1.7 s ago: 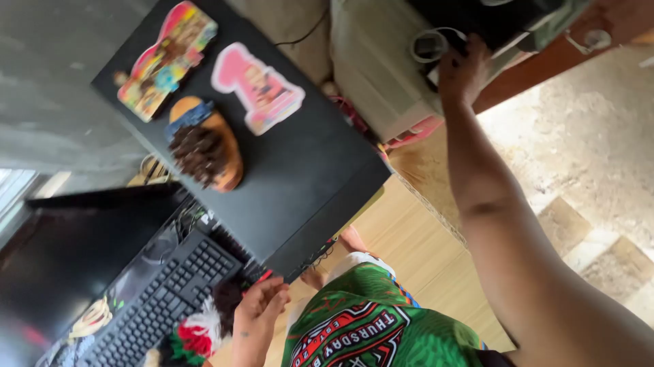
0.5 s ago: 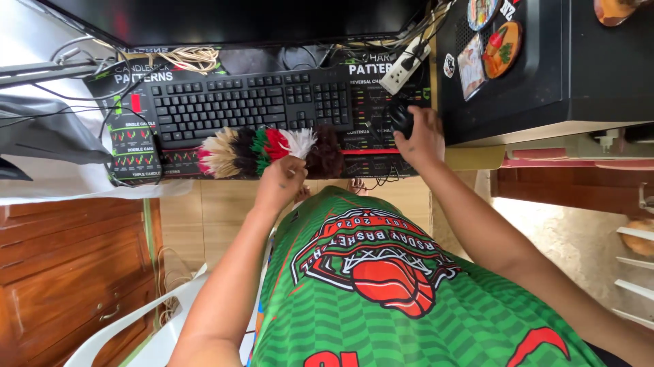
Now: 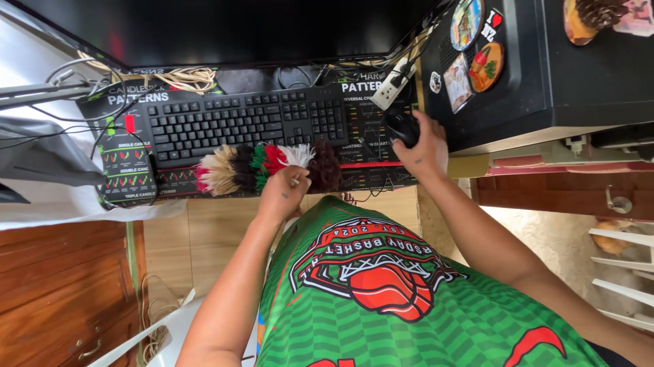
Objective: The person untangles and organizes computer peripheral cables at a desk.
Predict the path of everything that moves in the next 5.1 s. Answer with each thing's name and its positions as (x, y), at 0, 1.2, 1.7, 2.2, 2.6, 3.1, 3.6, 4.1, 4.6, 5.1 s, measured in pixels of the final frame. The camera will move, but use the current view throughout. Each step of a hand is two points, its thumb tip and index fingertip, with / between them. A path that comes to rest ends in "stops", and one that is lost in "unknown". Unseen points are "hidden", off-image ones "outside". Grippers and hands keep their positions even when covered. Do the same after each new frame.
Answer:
black wired computer mouse: (402, 126) hidden hidden hidden (493, 180) (434, 186) (400, 219) (338, 224) (358, 224) (381, 223)
multicolored feather duster with red handle: (294, 160) (258, 198) (265, 201) (265, 214) (281, 231) stops
left hand: (308, 181)/(305, 172) (311, 174)/(313, 172) (316, 186)/(322, 173) (327, 199)/(328, 183) (399, 181)/(414, 179) (411, 207)/(412, 192) (422, 233)/(434, 225) (357, 175)/(360, 174) (395, 181)/(401, 183) (388, 176)/(404, 164)

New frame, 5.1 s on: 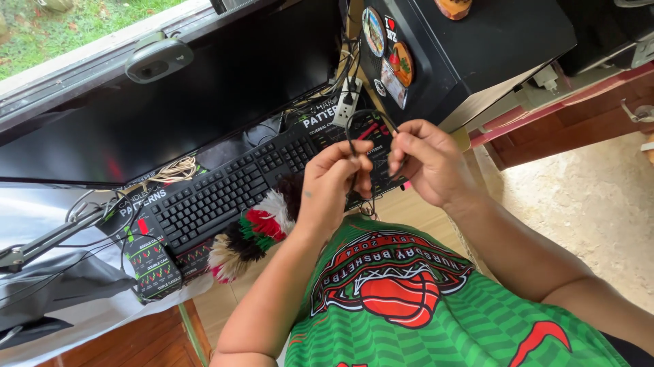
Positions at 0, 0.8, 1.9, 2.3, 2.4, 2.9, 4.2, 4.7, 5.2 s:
black wired computer mouse: (353, 196) (363, 193) hidden hidden hidden hidden (387, 197) (375, 174) (386, 152)
left hand: (354, 157)/(368, 145) (367, 147)/(373, 137) (373, 148)/(386, 144) (381, 155)/(394, 137) (390, 153)/(401, 136) (416, 141)/(419, 140) (392, 78)/(392, 64) unknown
right hand: (405, 136)/(401, 135) (394, 147)/(385, 143) (413, 138)/(412, 133) (475, 98)/(462, 99) (461, 101)/(447, 99) (436, 90)/(430, 80) (404, 180)/(396, 180) (397, 173)/(403, 155) (395, 177)/(389, 153)

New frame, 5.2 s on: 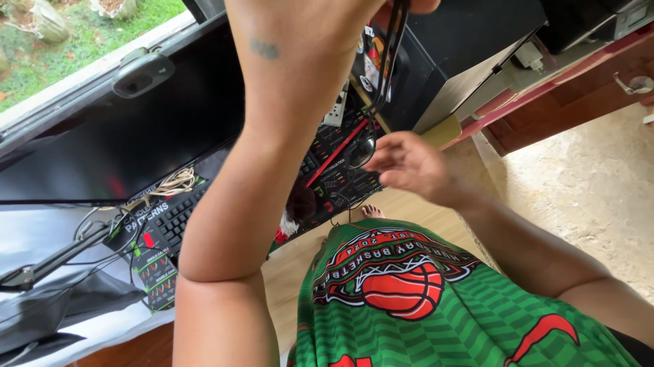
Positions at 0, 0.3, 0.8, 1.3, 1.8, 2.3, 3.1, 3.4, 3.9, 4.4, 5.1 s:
black wired computer mouse: (361, 149) (346, 148) (359, 159) (371, 170) (376, 168) (368, 171) (366, 182) (354, 174) (346, 183) (339, 196) (340, 193)
left hand: outside/(412, 1) outside (375, 65)/(389, 76) (407, 92)/(423, 95) (403, 99)/(423, 97) (366, 75)/(384, 76) (361, 71)/(367, 73) (307, 51)/(323, 61) (353, 109)/(359, 122) (351, 126)/(352, 146) (348, 117)/(368, 134)
right hand: (386, 173)/(378, 150) (423, 132)/(415, 128) (561, 42)/(534, 60) outside/(477, 25) outside (460, 19)/(434, 9) (379, 98)/(370, 84) (387, 125)/(376, 117) (369, 132)/(369, 122) (354, 127)/(339, 111) (349, 101)/(345, 106)

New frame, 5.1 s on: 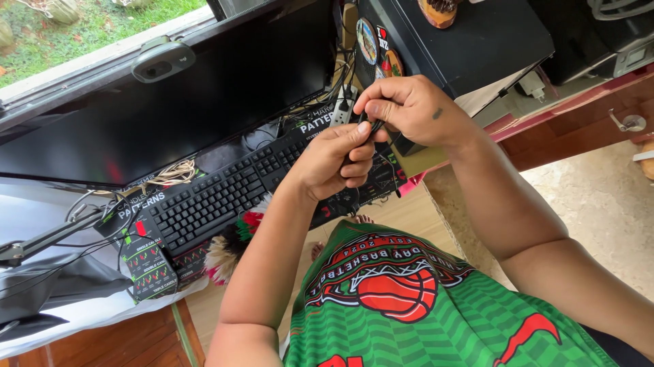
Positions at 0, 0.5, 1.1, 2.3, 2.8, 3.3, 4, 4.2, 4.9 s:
black wired computer mouse: (349, 196) (345, 186) (360, 183) (339, 184) (345, 191) (343, 190) (347, 185) (347, 180) (341, 184)
left hand: (364, 122)/(382, 140) (333, 98)/(347, 106) (362, 106)/(362, 102) (359, 105)/(365, 126) (360, 123)/(355, 143) (337, 96)/(356, 101) (297, 78)/(313, 100) (348, 101)/(349, 123) (336, 95)/(336, 126)
right hand: (367, 107)/(361, 111) (391, 112)/(390, 106) (360, 122)/(359, 115) (362, 131)/(366, 120) (390, 115)/(391, 105) (360, 125)/(355, 110) (369, 164)/(368, 161) (371, 152)/(372, 146) (403, 119)/(400, 113)

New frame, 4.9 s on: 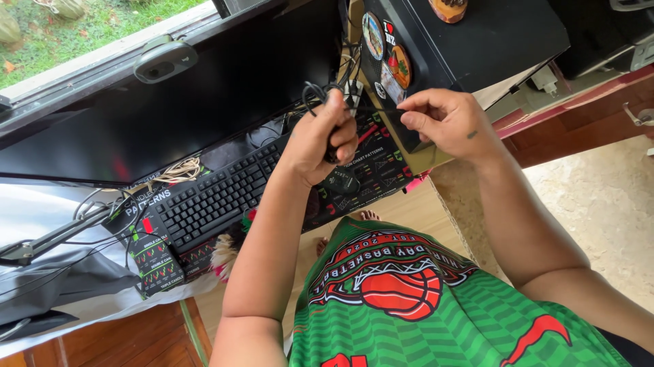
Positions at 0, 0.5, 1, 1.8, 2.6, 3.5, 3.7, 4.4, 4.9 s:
left hand: (336, 93)/(336, 124) (357, 98)/(355, 110) (332, 87)/(340, 113) (343, 97)/(350, 98) (360, 172)/(375, 158) (373, 179)/(387, 160) (374, 174)/(384, 160) (377, 163)/(392, 153) (367, 121)/(380, 142)
right hand: (405, 116)/(401, 109) (368, 127)/(361, 118) (364, 142)/(365, 129) (399, 150)/(386, 144) (364, 183)/(359, 138) (376, 169)/(368, 148) (376, 161)/(363, 136) (381, 173)/(368, 145) (391, 152)/(386, 135)

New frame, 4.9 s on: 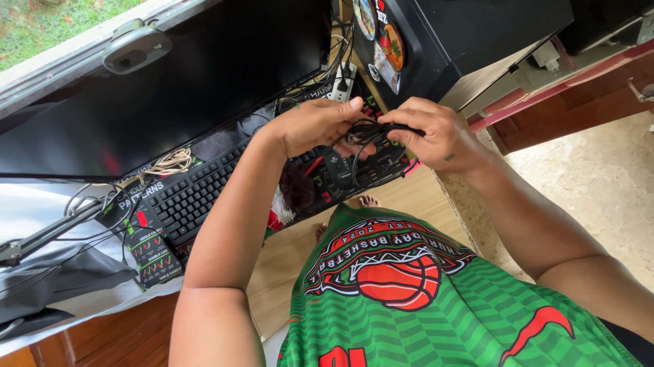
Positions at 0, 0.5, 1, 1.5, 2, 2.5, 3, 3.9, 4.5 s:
left hand: (362, 105)/(377, 127) (378, 121)/(384, 142) (349, 94)/(358, 108) (359, 97)/(368, 109) (357, 91)/(368, 98) (371, 96)/(378, 102) (376, 99)/(381, 99) (377, 100)/(380, 115) (370, 94)/(373, 105)
right hand: (388, 137)/(383, 120) (388, 140)/(381, 122) (432, 140)/(425, 111) (429, 154)/(397, 159) (413, 103)/(405, 101) (397, 94)/(390, 104) (393, 93)/(390, 102) (395, 89)/(390, 94) (384, 94)/(373, 96)

